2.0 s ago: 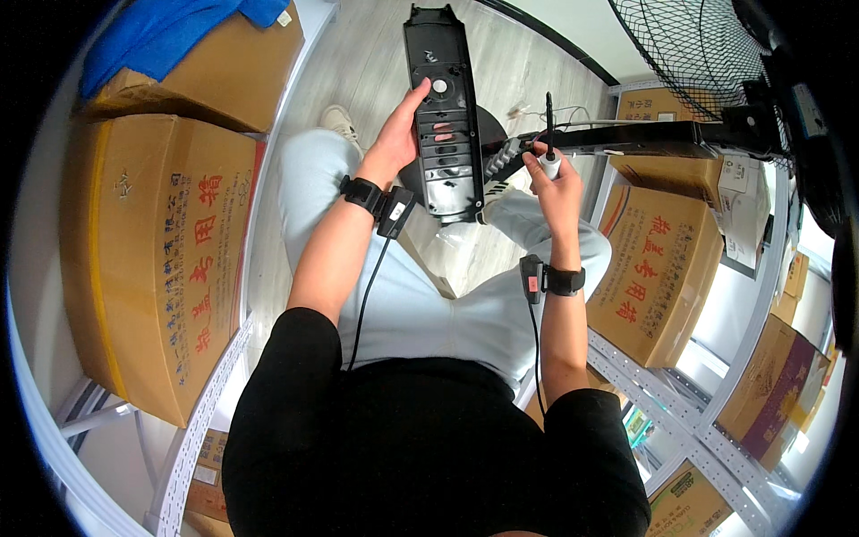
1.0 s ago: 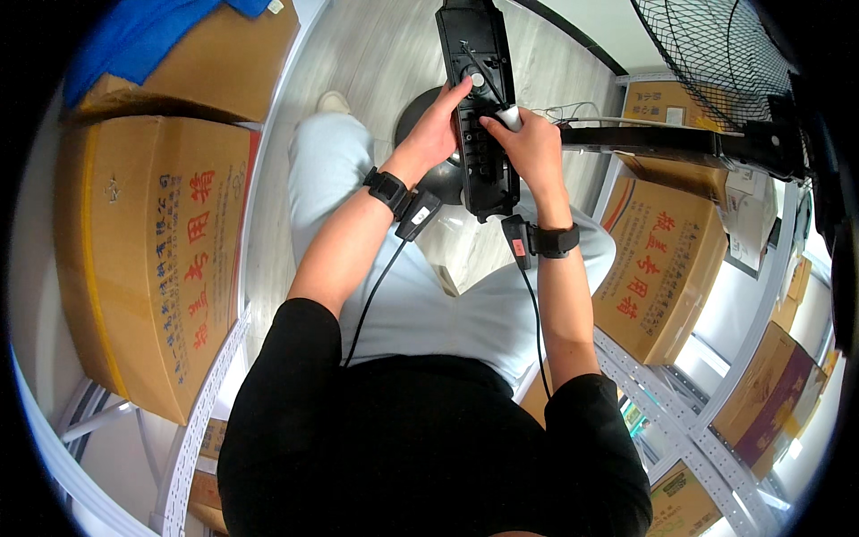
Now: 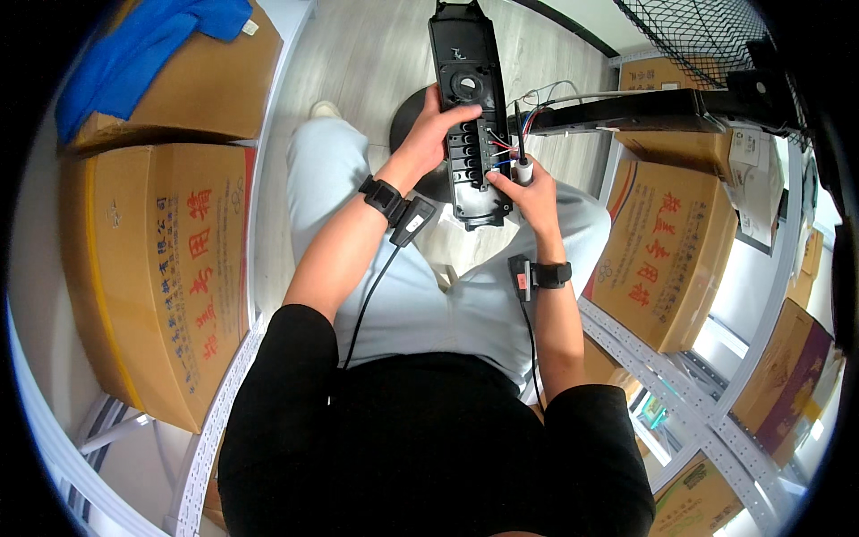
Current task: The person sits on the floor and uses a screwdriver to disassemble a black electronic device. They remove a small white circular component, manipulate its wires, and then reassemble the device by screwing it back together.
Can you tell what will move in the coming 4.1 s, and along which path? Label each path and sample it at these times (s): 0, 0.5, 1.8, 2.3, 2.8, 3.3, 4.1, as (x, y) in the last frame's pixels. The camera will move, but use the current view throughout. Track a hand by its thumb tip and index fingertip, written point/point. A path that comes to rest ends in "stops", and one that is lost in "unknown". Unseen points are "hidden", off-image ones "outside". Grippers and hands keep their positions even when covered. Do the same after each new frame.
black plastic fan control housing: (471, 117) (474, 113) (491, 114) (490, 113) (492, 118) stops
left hand: (476, 111)/(462, 87) (482, 133)/(470, 91) (492, 137)/(479, 107) (492, 137)/(478, 106) (494, 154)/(480, 109) (494, 157)/(484, 110) (489, 168)/(482, 103)

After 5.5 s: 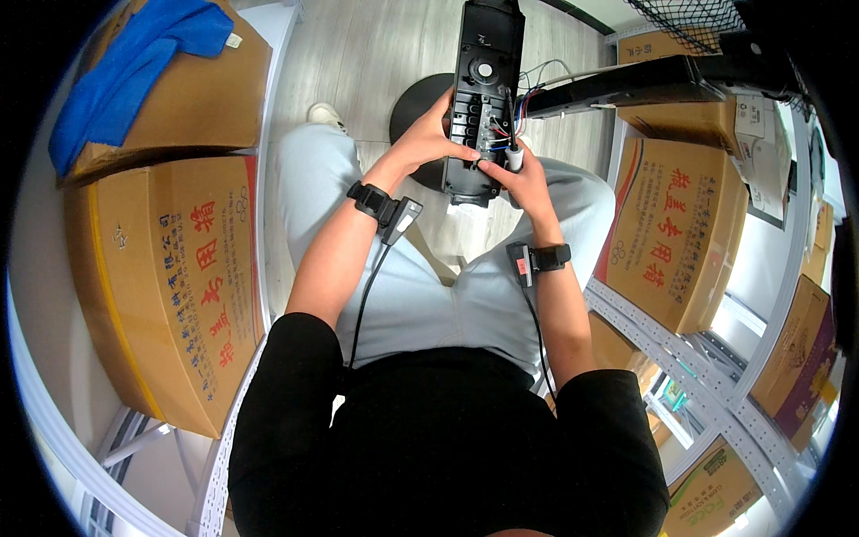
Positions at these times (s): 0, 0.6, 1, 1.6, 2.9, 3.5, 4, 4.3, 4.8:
black plastic fan control housing: (483, 101) (485, 97) (482, 98) (475, 100) (451, 90) stops
gray and white screwdriver: (514, 154) (513, 154) (511, 153) (506, 154) (487, 104) (480, 76) stops
push-button switch block with wires: (479, 130) (480, 129) (477, 129) (472, 131) (461, 133) stops
left hand: (477, 158)/(468, 87) (477, 152)/(464, 90) (478, 153)/(465, 88) (477, 136)/(455, 91) (462, 115)/(441, 84) stops
right hand: (480, 165)/(495, 138) (481, 162)/(503, 138) (479, 161)/(496, 137) (475, 166)/(490, 140) (504, 131)/(501, 91) (499, 113)/(496, 74) stops

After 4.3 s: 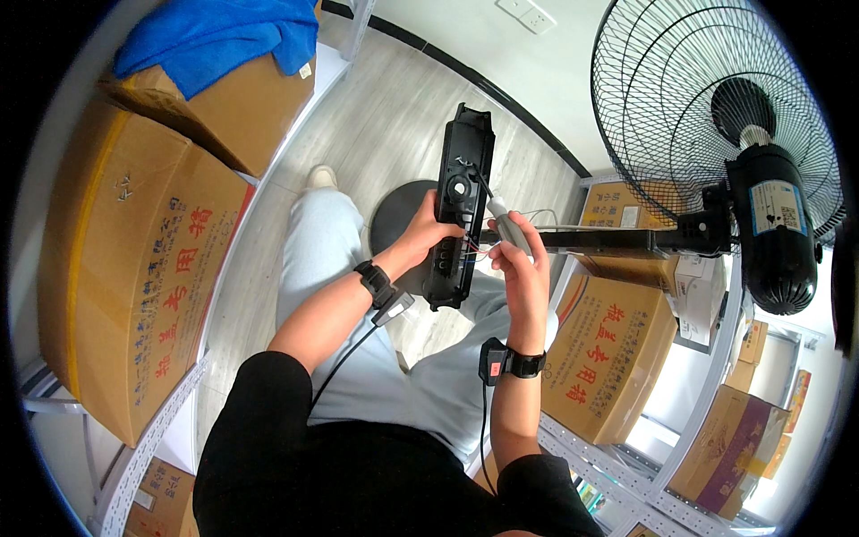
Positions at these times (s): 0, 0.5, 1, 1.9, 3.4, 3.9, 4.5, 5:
gray and white screwdriver: (498, 211) (502, 210) (498, 208) (503, 214) (502, 269) (503, 273) (499, 275) (499, 282)
left hand: (462, 232)/(452, 200) (461, 233)/(453, 199) (460, 233)/(453, 201) (462, 233)/(453, 203) (461, 219)/(463, 211) (458, 213)/(460, 208) stops
right hand: (504, 245)/(510, 214) (504, 247)/(511, 213) (502, 246)/(508, 211) (505, 249)/(513, 218) (511, 317)/(515, 278) (509, 321)/(514, 281) (508, 326)/(507, 292) (511, 335)/(502, 307)

